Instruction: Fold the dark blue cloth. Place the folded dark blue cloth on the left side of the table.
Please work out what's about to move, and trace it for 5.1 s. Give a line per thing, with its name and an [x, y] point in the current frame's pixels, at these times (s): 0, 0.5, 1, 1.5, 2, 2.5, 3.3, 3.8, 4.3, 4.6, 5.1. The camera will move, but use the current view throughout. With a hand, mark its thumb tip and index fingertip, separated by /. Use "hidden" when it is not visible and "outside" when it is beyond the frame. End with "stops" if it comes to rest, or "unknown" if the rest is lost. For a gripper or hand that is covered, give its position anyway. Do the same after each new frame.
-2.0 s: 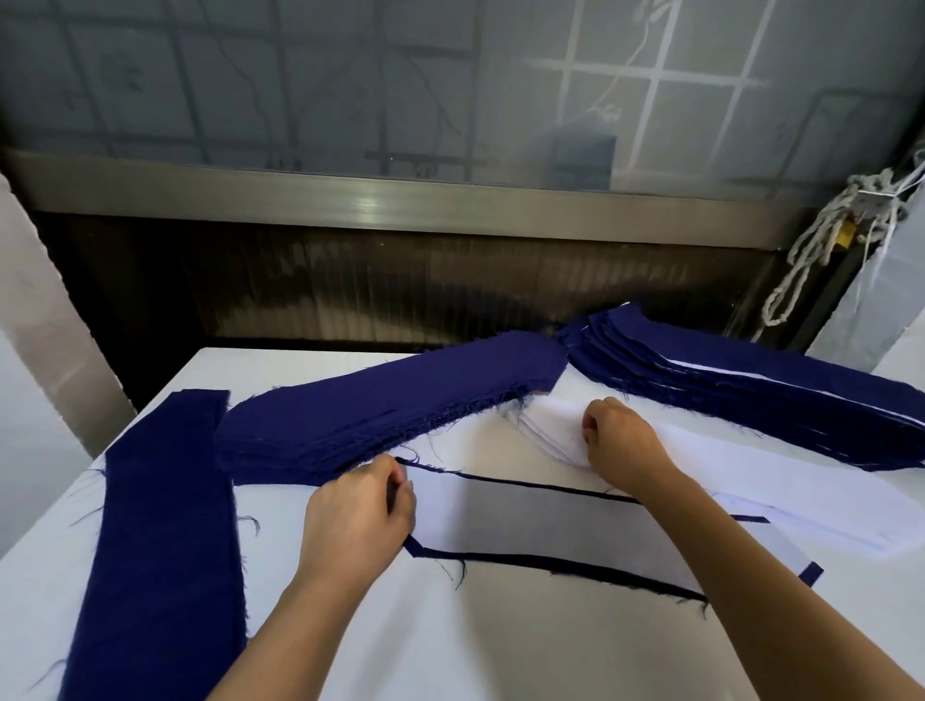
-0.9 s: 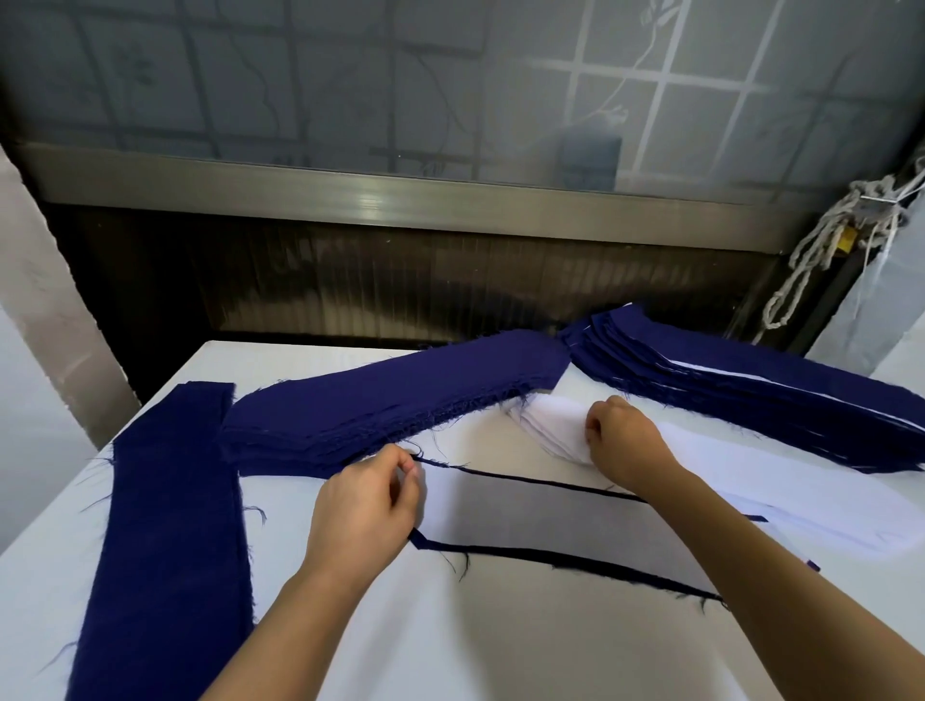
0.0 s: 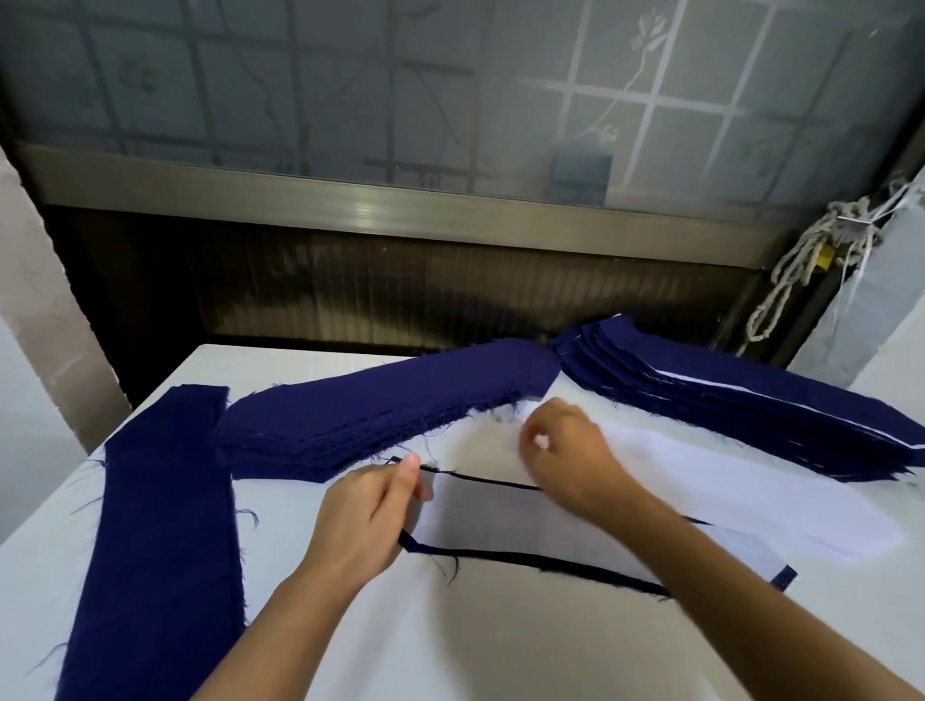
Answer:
white cloth piece: [687, 474] [593, 531] [561, 522] [588, 526] [601, 514] [589, 521] stops
dark blue cloth piece: [390, 395] [390, 395] [390, 395] [390, 395] [390, 395] [390, 395] [390, 395] [390, 392] [399, 388] [399, 389] [436, 381]
left hand: [404, 454]/[422, 506] [425, 470]/[386, 506] [404, 463]/[376, 502] [405, 462]/[368, 497] [397, 460]/[394, 487] [397, 475]/[384, 502] [323, 434]/[288, 425] [285, 444]/[279, 448] [339, 441]/[336, 449] [329, 442]/[292, 428] [382, 435]/[389, 423]
right hand: [531, 435]/[524, 447] [481, 496]/[465, 454] [545, 492]/[545, 494] [706, 552]/[693, 536] [746, 517]/[772, 501] [753, 533]/[751, 515] [752, 533]/[759, 518] [747, 532]/[753, 517] [749, 534]/[747, 522] [746, 531]/[745, 524] [742, 525]/[739, 524]

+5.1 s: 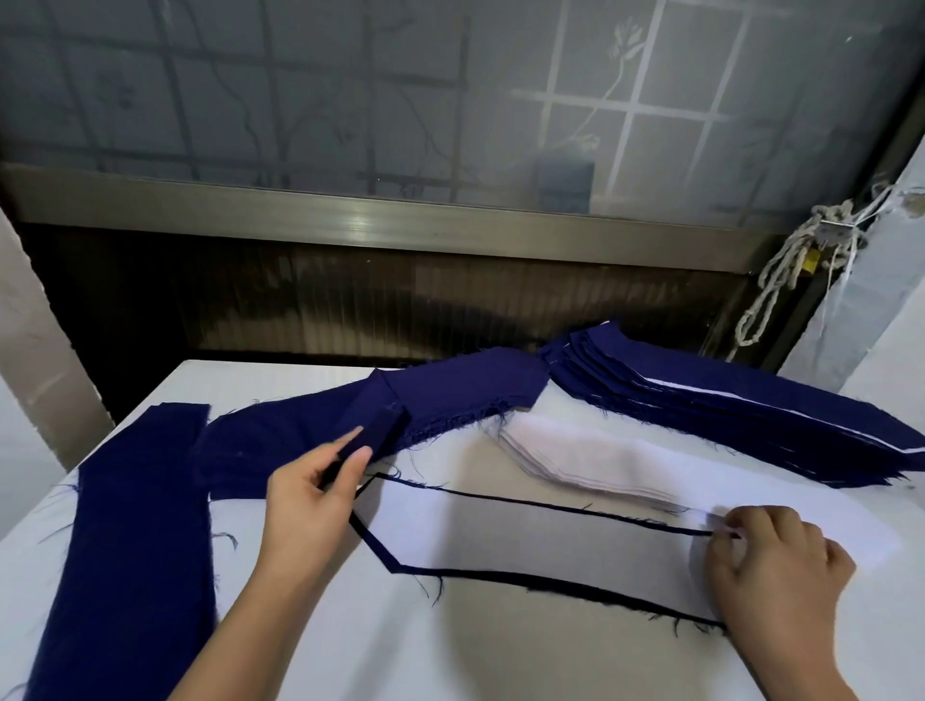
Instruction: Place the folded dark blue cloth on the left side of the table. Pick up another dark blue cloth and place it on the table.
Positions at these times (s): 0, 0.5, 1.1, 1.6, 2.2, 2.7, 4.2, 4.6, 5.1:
dark blue cloth piece: [419, 395] [448, 420] [456, 494] [533, 515] [554, 544] [563, 550] [563, 553] stops
left hand: [363, 452]/[369, 439] [396, 477]/[407, 466] [338, 445]/[342, 453] [333, 468]/[333, 479] [353, 482]/[352, 485] [365, 486]/[364, 496] [408, 512]/[365, 494] [404, 522]/[390, 488] [378, 535]/[390, 523]
right hand: [731, 538]/[729, 535] [416, 544]/[415, 450] [590, 510]/[588, 505] [749, 532]/[750, 518] [761, 534]/[766, 522] [768, 560]/[761, 532] [738, 548]/[763, 553] [738, 552]/[777, 521] [733, 560]/[759, 525]

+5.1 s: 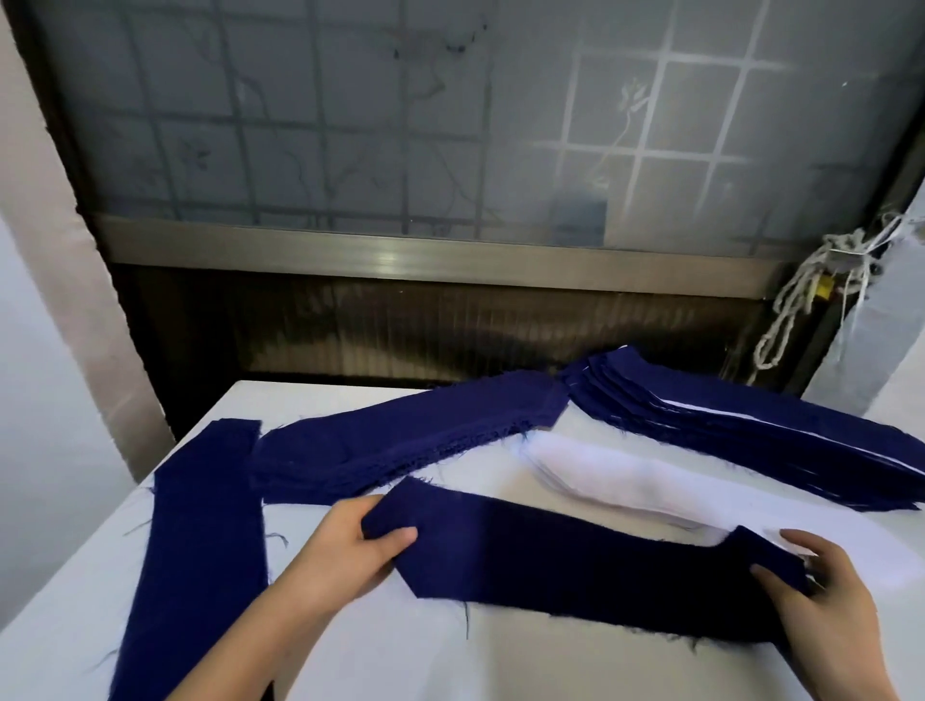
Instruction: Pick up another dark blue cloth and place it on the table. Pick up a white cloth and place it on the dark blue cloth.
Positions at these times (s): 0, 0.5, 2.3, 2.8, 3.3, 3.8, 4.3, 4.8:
dark blue cloth piece: [585, 567] hidden hidden [205, 534] stops
dark blue cloth piece: [412, 423] [412, 423] [412, 423] [412, 423] [440, 416] [432, 416] [453, 405] [580, 548]

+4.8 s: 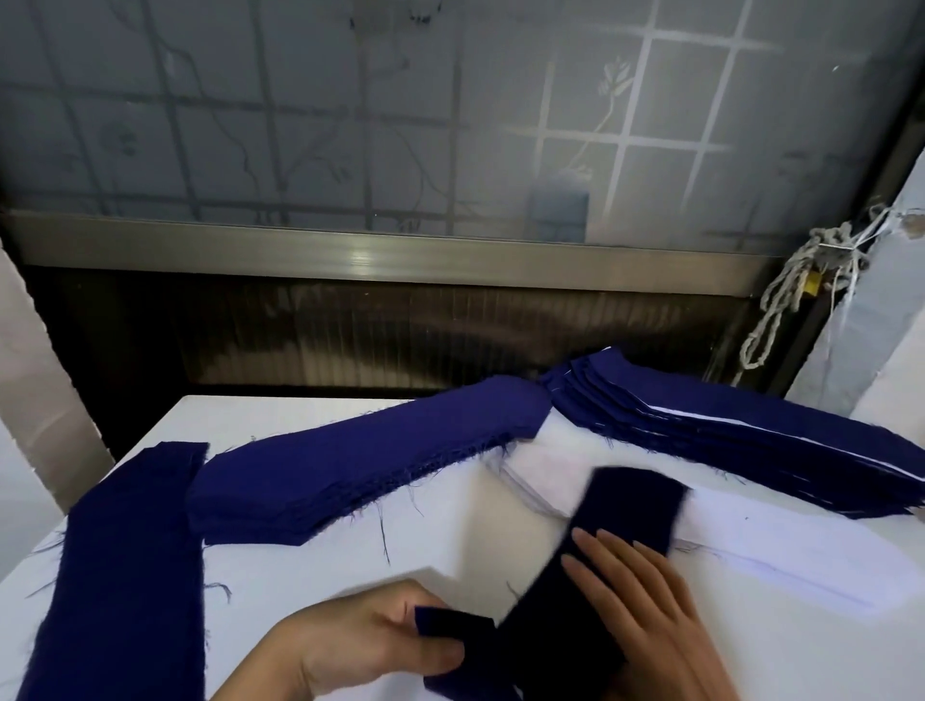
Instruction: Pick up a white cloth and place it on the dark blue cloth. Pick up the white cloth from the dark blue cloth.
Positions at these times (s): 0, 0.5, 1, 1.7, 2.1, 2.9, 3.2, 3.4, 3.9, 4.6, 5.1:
dark blue cloth piece: [571, 593] [476, 541] [540, 599] [546, 586] [560, 589] [571, 635] stops
white cloth piece: hidden hidden [699, 517] [699, 517] [699, 517] [699, 517] [703, 516] [714, 516] [706, 535] [585, 581] [557, 575]
left hand: [458, 636]/[490, 618] [341, 478]/[361, 501] [341, 499]/[339, 495] [377, 524]/[369, 538] [365, 535]/[361, 513] [392, 545]/[394, 553] [391, 541]/[395, 550] [390, 536]/[394, 549] [392, 512]/[399, 549] [390, 524]/[397, 536] [381, 508]/[358, 546]
right hand: [587, 618]/[563, 558] [652, 575]/[644, 575] [736, 570]/[797, 548] [671, 602]/[670, 584] [676, 604]/[690, 606] [572, 464]/[569, 471] [583, 469]/[574, 475] [593, 468]/[581, 475] [530, 496]/[523, 506] [494, 556]/[467, 499] [730, 606]/[703, 566]

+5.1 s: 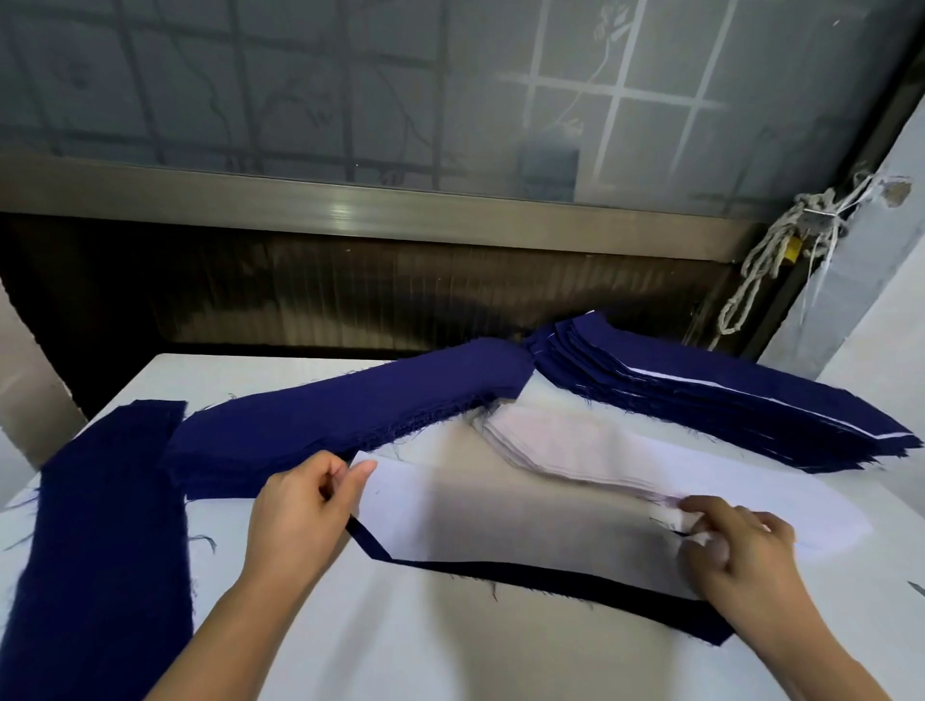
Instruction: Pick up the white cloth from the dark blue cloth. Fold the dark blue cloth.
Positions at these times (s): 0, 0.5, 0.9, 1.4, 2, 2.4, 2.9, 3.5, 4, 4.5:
white cloth piece: [679, 465] [679, 465] [679, 465] [679, 465] [679, 465] [679, 465] [679, 465] [679, 465] [660, 468] [659, 470]
left hand: [364, 463]/[342, 499] [364, 476]/[357, 492] [347, 475]/[349, 496] [351, 475]/[353, 497] [353, 480]/[349, 500] [351, 483]/[342, 477] [384, 499]/[356, 515] [388, 495]/[355, 516] stops
right hand: [695, 550]/[672, 515] [724, 545]/[728, 505] [723, 561]/[717, 532] [734, 557]/[728, 530] [734, 566]/[734, 538] [735, 568]/[752, 531] [656, 486]/[648, 475] [552, 429]/[549, 435] [566, 430]/[551, 436] [549, 437]/[542, 439]

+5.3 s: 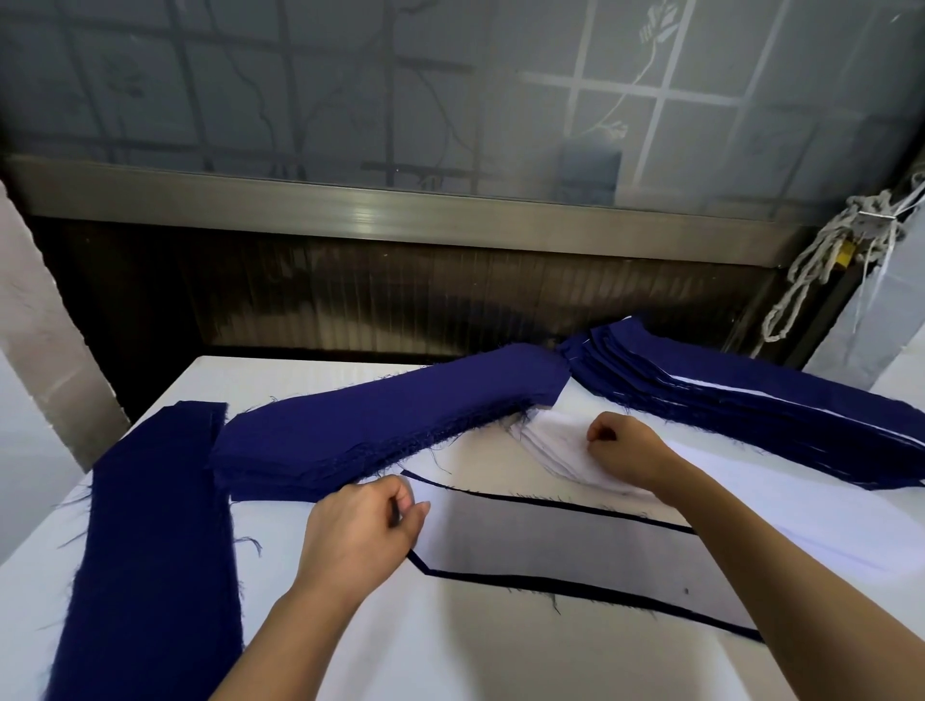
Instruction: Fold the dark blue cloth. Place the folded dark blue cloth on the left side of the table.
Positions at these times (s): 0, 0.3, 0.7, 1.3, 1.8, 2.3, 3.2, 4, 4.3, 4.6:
white cloth piece: [730, 481] [739, 481] [755, 480] [621, 540] [586, 527] [594, 540] [585, 549] stops
left hand: [425, 495]/[395, 521] [422, 492]/[394, 521] [427, 476]/[421, 500] [448, 496]/[454, 515] [414, 472]/[421, 480] [402, 481]/[405, 497] [401, 492]/[399, 506] [378, 473]/[371, 472] [268, 425]/[253, 432] [273, 429]/[262, 430]
right hand: [600, 442]/[584, 441] [618, 441]/[601, 443] [629, 418]/[623, 421] [465, 510]/[453, 473] [698, 547]/[666, 494] [803, 559]/[810, 523] [799, 562]/[797, 547] [808, 590]/[818, 574] [810, 590]/[817, 593] [809, 589]/[817, 601]

